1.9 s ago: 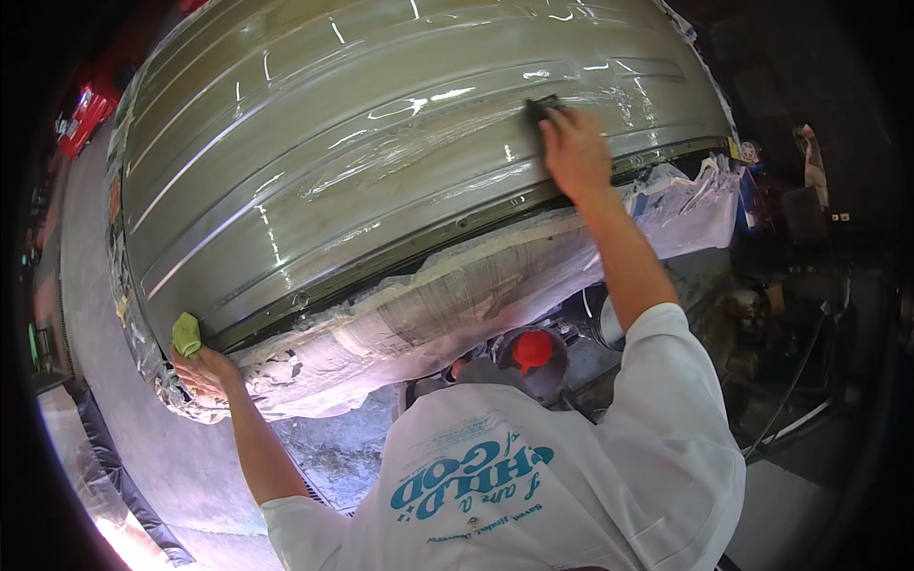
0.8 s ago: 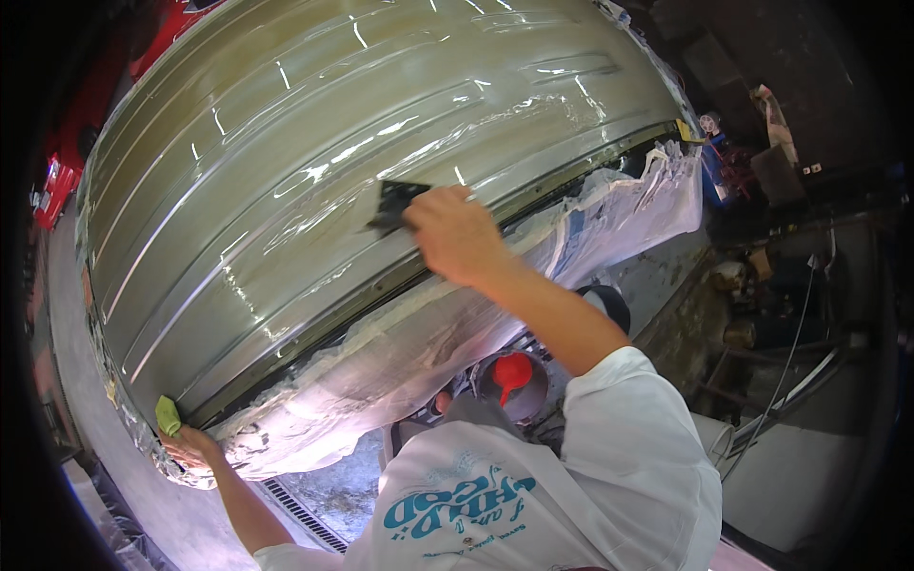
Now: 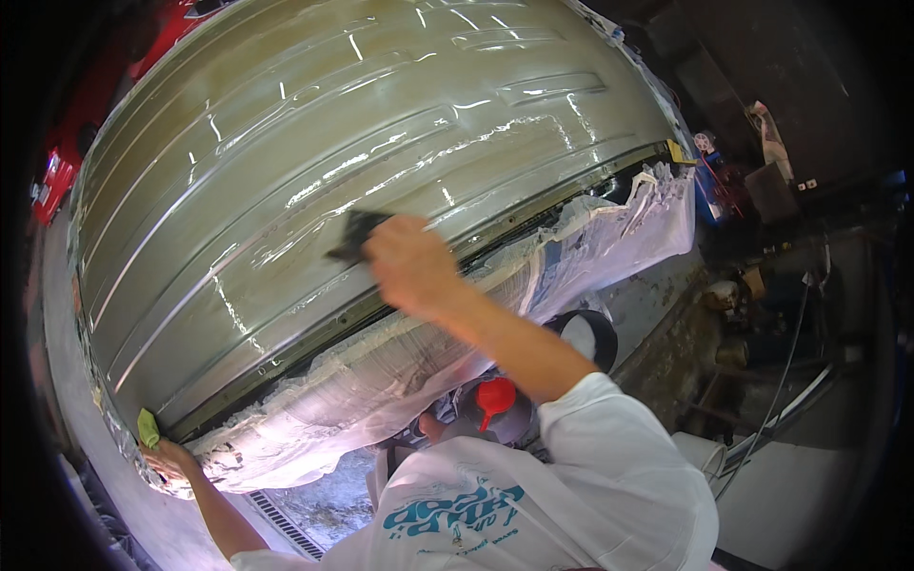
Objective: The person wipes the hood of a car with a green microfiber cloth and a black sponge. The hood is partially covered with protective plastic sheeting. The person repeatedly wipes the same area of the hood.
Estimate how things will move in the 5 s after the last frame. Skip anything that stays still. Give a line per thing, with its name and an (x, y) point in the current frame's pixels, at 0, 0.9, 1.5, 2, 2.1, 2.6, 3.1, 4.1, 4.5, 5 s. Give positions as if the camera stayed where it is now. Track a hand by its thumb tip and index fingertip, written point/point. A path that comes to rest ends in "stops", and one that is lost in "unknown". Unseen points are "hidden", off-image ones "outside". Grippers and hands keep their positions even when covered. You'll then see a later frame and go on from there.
black sanding sponge: (363, 236) (554, 154) (582, 147) (592, 139) (586, 144) (430, 196) (569, 143) (596, 137) (546, 148) (270, 303)
right hand: (394, 250)/(394, 245) (567, 160)/(558, 145) (583, 164)/(573, 151) (602, 155)/(586, 144) (591, 158)/(576, 144) (435, 229)/(422, 222) (570, 163)/(562, 150) (597, 157)/(590, 147) (532, 173)/(526, 164) (259, 345)/(255, 337)

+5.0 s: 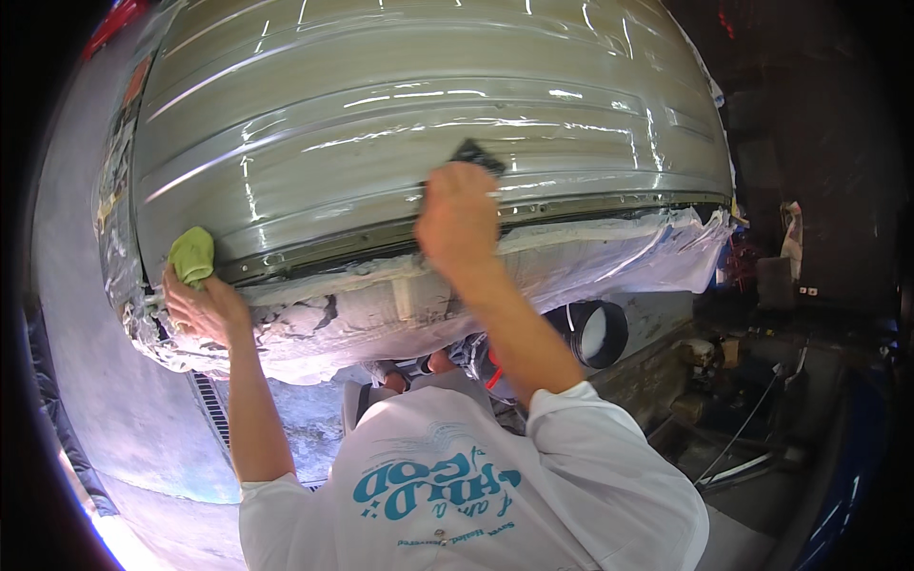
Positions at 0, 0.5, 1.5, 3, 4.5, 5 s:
black sanding sponge: (476, 161) (362, 162) (183, 215) (340, 127) (391, 148) (384, 147)
green microfiber cloth: (191, 256) (190, 253) (183, 322) (187, 261) (192, 248) (188, 255)
left hand: (198, 267)/(168, 265) (202, 267)/(168, 260) (197, 328)/(169, 325) (202, 271)/(164, 271) (214, 259)/(172, 260) (200, 265)/(167, 265)
right hand: (430, 196)/(430, 186) (347, 215)/(336, 201) (178, 259)/(175, 254) (345, 119)/(338, 111) (446, 137)/(382, 121) (431, 140)/(371, 126)

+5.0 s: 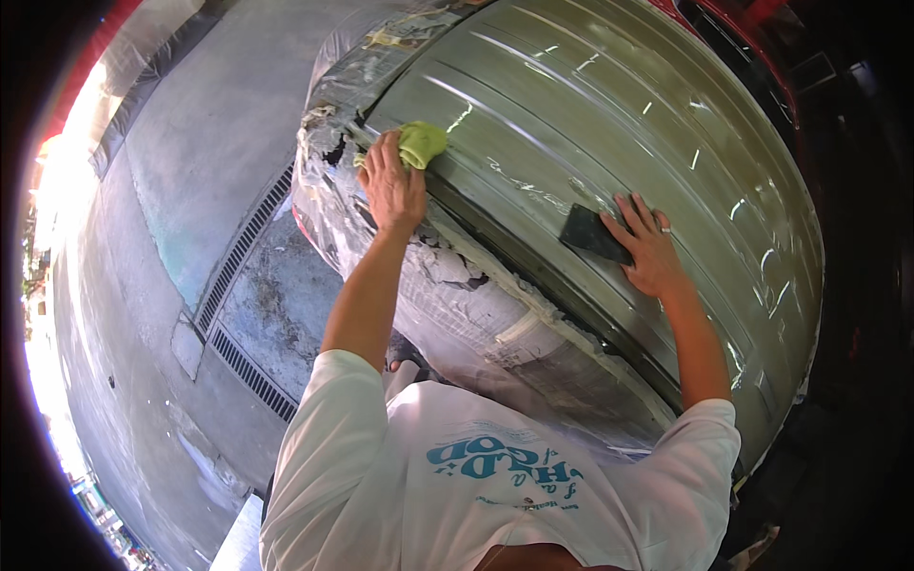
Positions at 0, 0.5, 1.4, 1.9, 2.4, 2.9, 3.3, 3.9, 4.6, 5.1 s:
black sanding sponge: (594, 234) (584, 212) (606, 214) (442, 97) (618, 182) (453, 62) (589, 100) (567, 79) (623, 132) (517, 69)
green microfiber cloth: (417, 144) (420, 146) (417, 151) (420, 155) (426, 158) (421, 158) (433, 169) (424, 169) stops
left hand: (416, 159)/(396, 130) (416, 163)/(397, 129) (416, 172)/(390, 135) (422, 183)/(394, 141) (427, 187)/(401, 141) (424, 182)/(399, 140) (433, 197)/(410, 151) (423, 194)/(404, 150) (427, 187)/(406, 148) (424, 186)/(406, 146)
right hand: (621, 260)/(602, 214) (616, 243)/(589, 196) (617, 228)/(601, 203) (469, 110)/(461, 95) (623, 205)/(617, 169) (457, 79)/(466, 59) (580, 105)/(591, 86) (560, 83)/(567, 71) (611, 143)/(615, 111) (526, 90)/(516, 72)

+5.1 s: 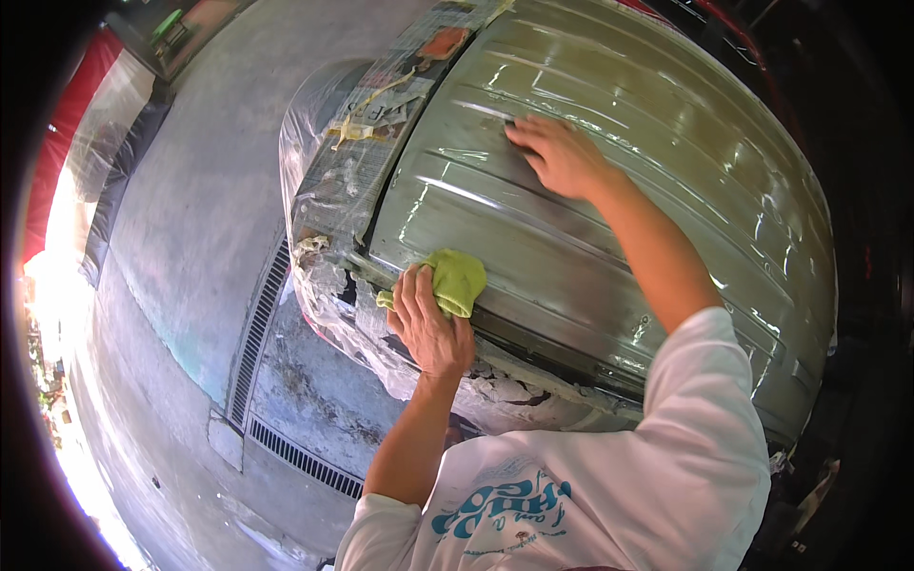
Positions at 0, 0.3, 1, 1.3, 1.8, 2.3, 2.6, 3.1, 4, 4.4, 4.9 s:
black sanding sponge: (517, 134) (583, 176) (520, 140) (480, 125) (595, 179) (647, 206) (672, 222) (687, 228) (699, 235) (486, 122) (588, 180)
green microfiber cloth: (451, 281) (454, 276) (453, 279) (458, 279) (454, 287) (430, 276) (441, 279) (435, 277) (448, 273) (460, 274) (460, 281)
left hand: (457, 305)/(425, 267) (460, 298)/(427, 262) (457, 306)/(425, 266) (459, 306)/(427, 264) (457, 312)/(425, 271) (437, 293)/(401, 264) (446, 294)/(412, 266) (443, 293)/(406, 264) (449, 300)/(419, 260) (457, 303)/(428, 258) (460, 311)/(428, 266)
right hand: (533, 159)/(516, 137) (610, 211)/(589, 179) (545, 165)/(522, 135) (503, 140)/(486, 117) (612, 195)/(590, 168) (657, 228)/(646, 199) (687, 242)/(672, 217) (696, 246)/(682, 221) (708, 255)/(696, 228) (515, 144)/(500, 121) (611, 201)/(588, 179)

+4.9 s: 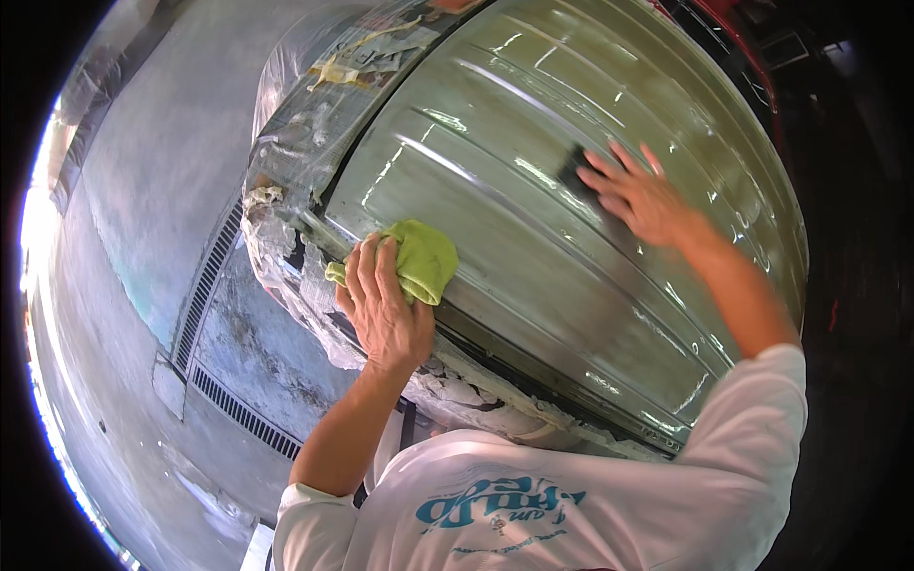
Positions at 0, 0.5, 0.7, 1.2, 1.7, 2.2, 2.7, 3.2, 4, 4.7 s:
black sanding sponge: (581, 173) (636, 236) (550, 149) (637, 227) (559, 168) (536, 142) (528, 137) (508, 113) (541, 146) (638, 227)
right hand: (602, 201)/(581, 172) (643, 257)/(626, 227) (575, 176)/(555, 148) (644, 246)/(616, 214) (576, 197)/(534, 162) (572, 166)/(522, 142) (583, 157)/(515, 139) (576, 145)/(510, 132) (581, 151)/(522, 139) (666, 261)/(620, 225)

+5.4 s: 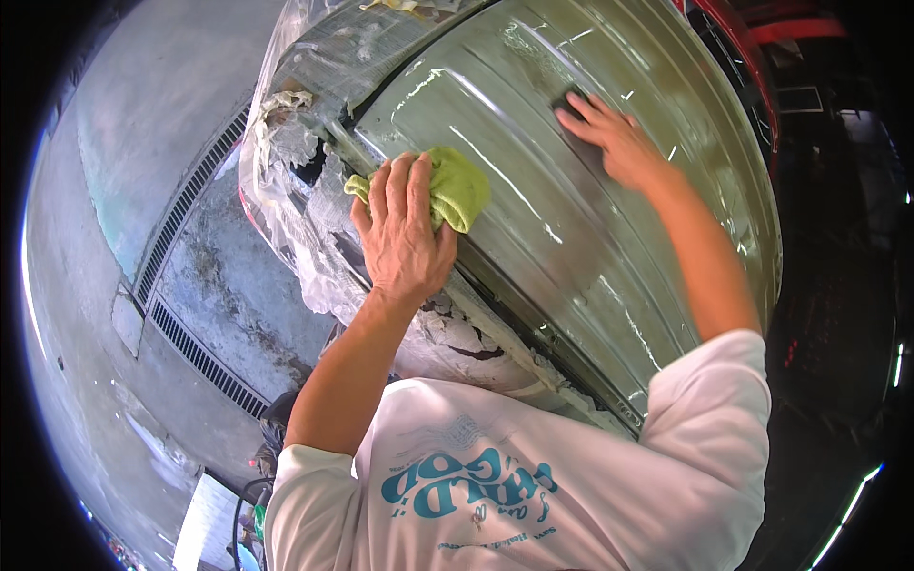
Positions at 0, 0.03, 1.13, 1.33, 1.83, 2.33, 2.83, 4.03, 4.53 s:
black sanding sponge: (574, 111) (577, 116) (639, 189) (531, 69) (692, 276) (623, 187) (655, 247) (645, 190) (692, 268)
green microfiber cloth: (448, 188) (447, 187) (450, 186) (450, 186) (436, 177) (420, 167) (428, 174) (420, 169) (418, 165)
left hand: (440, 220)/(421, 154) (439, 221)/(420, 155) (442, 218)/(419, 154) (434, 220)/(417, 155) (427, 201)/(410, 148) (413, 187)/(392, 140) (425, 189)/(402, 144) (415, 188)/(392, 142) (413, 183)/(389, 137)
right hand: (615, 143)/(558, 112) (619, 151)/(564, 121) (663, 221)/(623, 191) (539, 98)/(506, 65) (667, 280)/(681, 255) (596, 208)/(610, 180) (642, 264)/(645, 236) (620, 221)/(626, 184) (678, 268)/(685, 252)

